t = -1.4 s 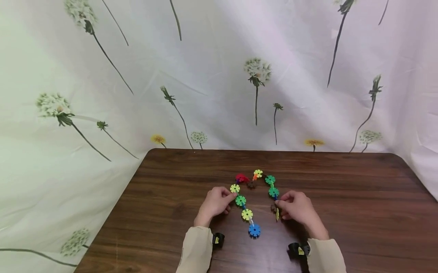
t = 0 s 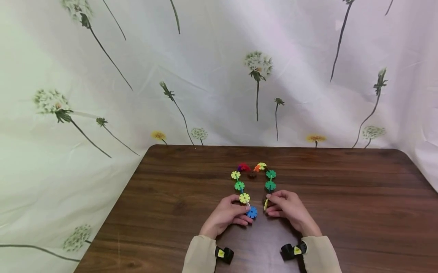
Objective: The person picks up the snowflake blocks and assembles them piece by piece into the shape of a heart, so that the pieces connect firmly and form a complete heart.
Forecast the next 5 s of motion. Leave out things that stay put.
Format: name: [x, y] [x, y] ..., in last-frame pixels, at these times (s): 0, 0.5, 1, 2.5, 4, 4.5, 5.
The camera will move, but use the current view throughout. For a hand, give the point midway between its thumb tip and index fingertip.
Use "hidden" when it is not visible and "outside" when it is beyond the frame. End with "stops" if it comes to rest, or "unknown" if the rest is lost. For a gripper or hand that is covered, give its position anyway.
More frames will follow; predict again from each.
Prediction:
right hand: [259, 196] [255, 197] [254, 196] [253, 197] [252, 199] [252, 198] [261, 207]

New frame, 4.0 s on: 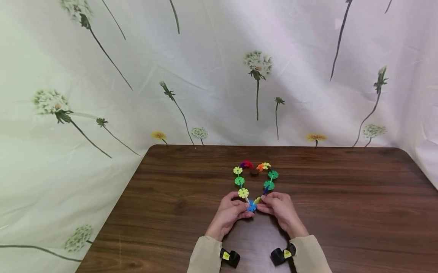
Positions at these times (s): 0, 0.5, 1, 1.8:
multicolored snowflake block chain: [255, 184] [255, 184] [261, 192] hidden
right hand: [252, 198] [253, 198] [262, 207] unknown

